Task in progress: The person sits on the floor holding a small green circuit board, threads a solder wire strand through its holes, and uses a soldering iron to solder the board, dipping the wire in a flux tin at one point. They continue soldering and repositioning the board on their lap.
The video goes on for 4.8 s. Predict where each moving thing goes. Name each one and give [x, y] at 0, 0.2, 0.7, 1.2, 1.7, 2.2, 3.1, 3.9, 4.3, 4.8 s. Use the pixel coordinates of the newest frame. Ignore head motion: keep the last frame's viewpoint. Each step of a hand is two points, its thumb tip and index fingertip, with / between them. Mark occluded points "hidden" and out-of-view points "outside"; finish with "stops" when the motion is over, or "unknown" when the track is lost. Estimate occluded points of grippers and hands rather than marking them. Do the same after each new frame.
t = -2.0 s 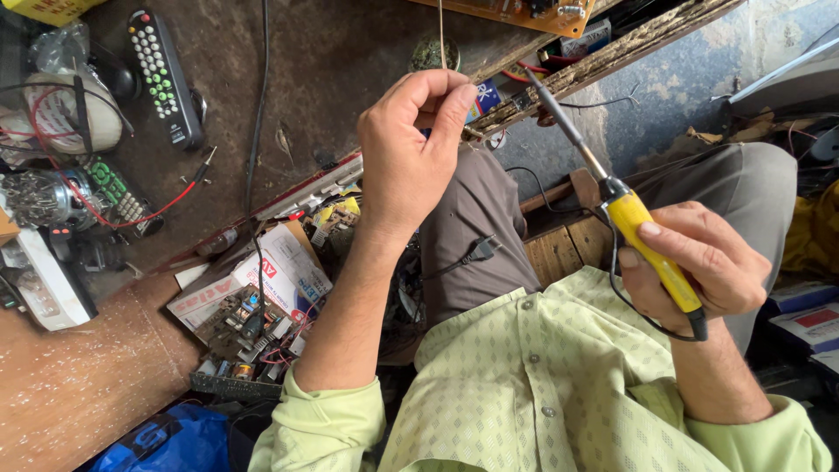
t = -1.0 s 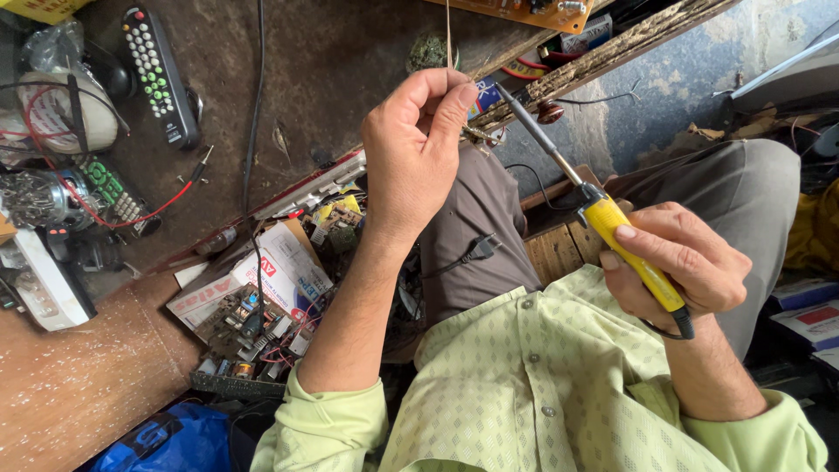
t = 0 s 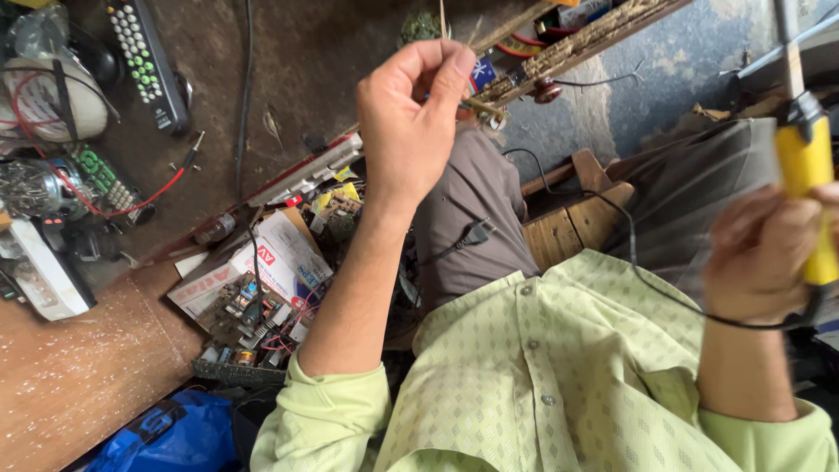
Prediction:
yellow soldering iron: [802, 138] [835, 162] [624, 96] hidden hidden hidden hidden hidden hidden hidden
small green circuit board: [481, 108] [497, 94] [503, 85] [503, 69] [511, 82] [527, 88] [497, 78] [489, 69] [483, 73] [479, 75]
thin copper-colored wire: [442, 18] [446, 19] [450, 7] outside outside outside outside outside [427, 2] [426, 5]
left hand: [466, 52]/[471, 55] [472, 44]/[476, 47] [469, 37]/[479, 40] [464, 27]/[478, 31] [475, 41]/[483, 36] [489, 56]/[490, 48] [471, 62]/[469, 59] [458, 69]/[456, 60] stops
right hand: [796, 205]/[799, 177] [833, 174]/[814, 149] [602, 130]/[612, 110] [491, 69]/[486, 47] [569, 117]/[577, 133] [554, 120]/[539, 72] [531, 90]/[542, 49] [511, 95]/[519, 58] [503, 95]/[511, 60] [499, 94]/[505, 63]

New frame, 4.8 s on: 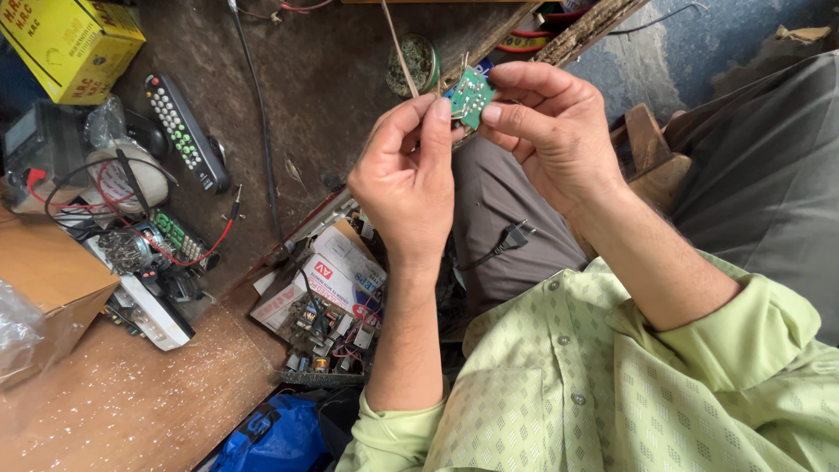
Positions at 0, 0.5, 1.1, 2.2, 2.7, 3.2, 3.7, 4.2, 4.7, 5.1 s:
small green circuit board: [469, 97] [476, 91] [471, 91] [464, 99] [462, 102] [458, 107] [460, 97] [459, 104] [450, 90] [447, 90]
left hand: [442, 106]/[440, 93] [445, 109]/[437, 86] [437, 101]/[433, 85] [441, 106]/[435, 101] [449, 113]/[444, 105] [448, 115]/[444, 111] [446, 109]/[440, 102] [442, 106]/[440, 100] [443, 93]/[439, 93] [439, 91]/[433, 93]
right hand: [497, 108]/[499, 75] [502, 104]/[504, 70] [497, 105]/[499, 71] [492, 110]/[493, 76] [488, 115]/[489, 80] [482, 121]/[482, 86] [489, 107]/[488, 81] [485, 107]/[483, 86] [475, 91]/[479, 63] [473, 93]/[475, 72]

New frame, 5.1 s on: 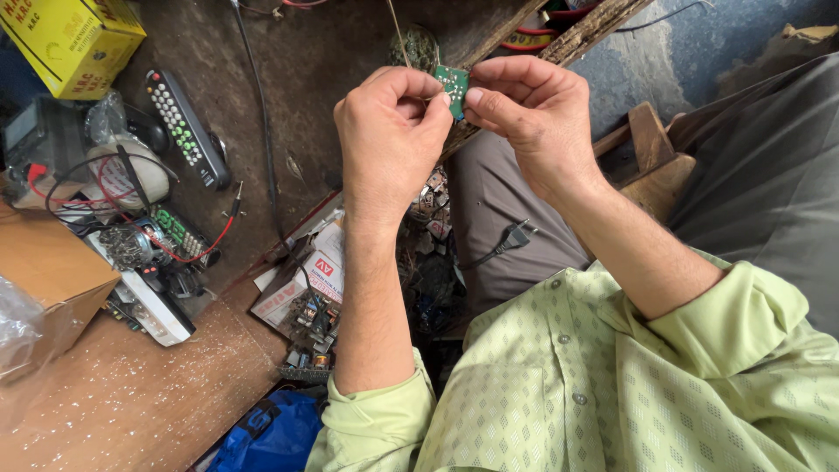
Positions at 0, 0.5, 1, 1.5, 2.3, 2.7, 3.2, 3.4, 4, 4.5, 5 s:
yellow soldering iron: hidden hidden hidden hidden [687, 133] [601, 128] [594, 127] stops
right hand: [477, 94]/[479, 72] [695, 7]/[706, 5] [503, 51]/[503, 27] [568, 61]/[558, 54] [725, 181]/[735, 140] [634, 158]/[638, 123] [623, 154]/[627, 122] [623, 154]/[625, 121] [627, 155]/[631, 119] [625, 155]/[629, 120] [623, 151]/[625, 116]

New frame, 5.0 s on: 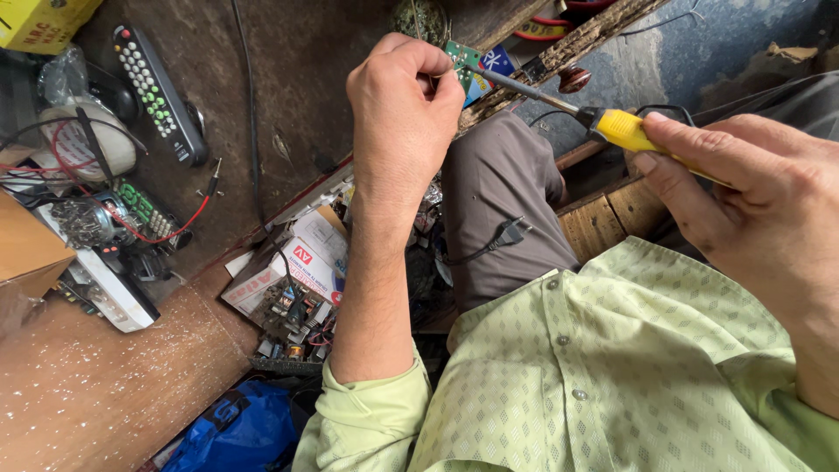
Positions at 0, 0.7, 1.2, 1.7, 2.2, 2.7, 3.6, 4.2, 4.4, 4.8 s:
yellow soldering iron: [612, 125] [610, 127] [612, 124] [667, 135] [788, 114] [699, 19] outside [674, 31] [662, 36] [658, 23]
small green circuit board: [460, 63] [461, 63] [461, 64] [457, 64] [457, 65] [513, 83] [522, 71] [504, 89] stops
thin copper-colored wire: [417, 18] [416, 18] [418, 19] [411, 16] [411, 16] [457, 7] outside outside outside outside
left hand: [450, 69]/[445, 68] [449, 68]/[444, 71] [449, 69]/[444, 71] [445, 70]/[441, 69] [445, 69]/[442, 71] [502, 90]/[498, 89] [499, 57]/[503, 57] [484, 39]/[487, 44] stops
right hand: [642, 153]/[649, 116] [641, 151]/[650, 114] [640, 148]/[651, 106] [707, 162]/[712, 129] [721, 168]/[750, 150] [568, 83]/[626, 72] [562, 60]/[621, 42] [539, 101]/[605, 70] [539, 104]/[597, 73] [535, 100]/[592, 67]

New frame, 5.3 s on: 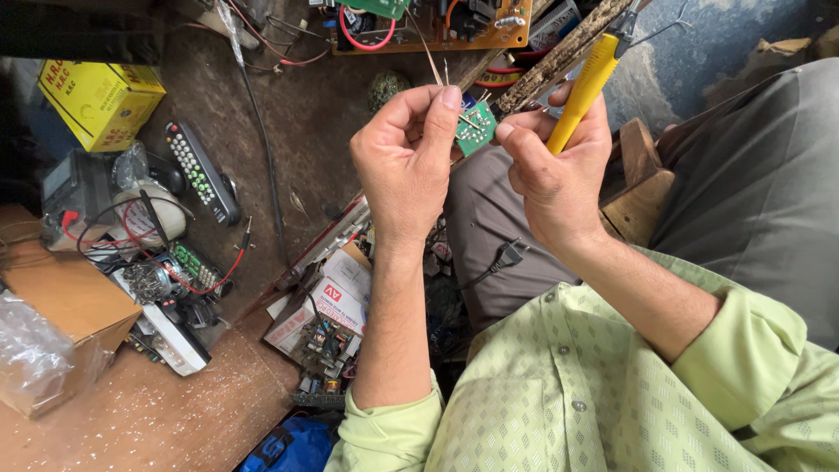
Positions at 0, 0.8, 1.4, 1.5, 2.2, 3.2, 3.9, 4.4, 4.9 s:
yellow soldering iron: [604, 52] [607, 55] [602, 47] [602, 46] [601, 49] [596, 58] [665, 154] [581, 161] [583, 160]
small green circuit board: [473, 127] [473, 127] [469, 124] [468, 122] [470, 122] [458, 114] [449, 107] stops
thin copper-colored wire: [429, 54] [426, 52] [422, 50] [422, 48] [425, 57] [411, 65] stops
left hand: [449, 93]/[458, 95] [449, 94]/[449, 93] [447, 92]/[447, 88] [447, 94]/[444, 87] [452, 112]/[450, 106] [450, 116]/[443, 117] [442, 114]/[435, 114] stops
right hand: [510, 131]/[556, 93] [509, 130]/[557, 95] [502, 128]/[551, 90] [500, 127]/[551, 90] [500, 124]/[551, 91] [509, 116]/[552, 102] [677, 192]/[695, 154] [618, 196]/[602, 159] [617, 196]/[602, 161]

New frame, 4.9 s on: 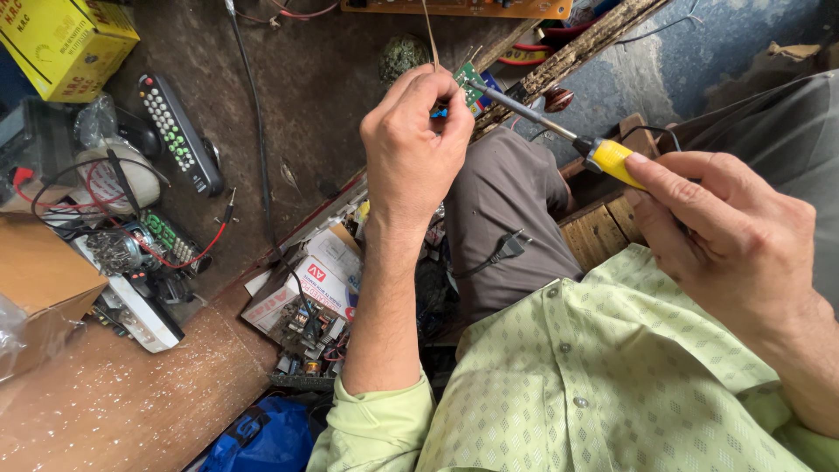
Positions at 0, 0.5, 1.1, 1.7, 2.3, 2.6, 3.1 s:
yellow soldering iron: [607, 156] [606, 148] [608, 128] [603, 136] [613, 130] [748, 140] [693, 71]
right hand: [638, 197]/[629, 159] [636, 193]/[626, 153] [648, 159]/[630, 128] [638, 171]/[624, 137] [652, 166]/[642, 128] [746, 177]/[751, 150] [665, 124]/[677, 92]

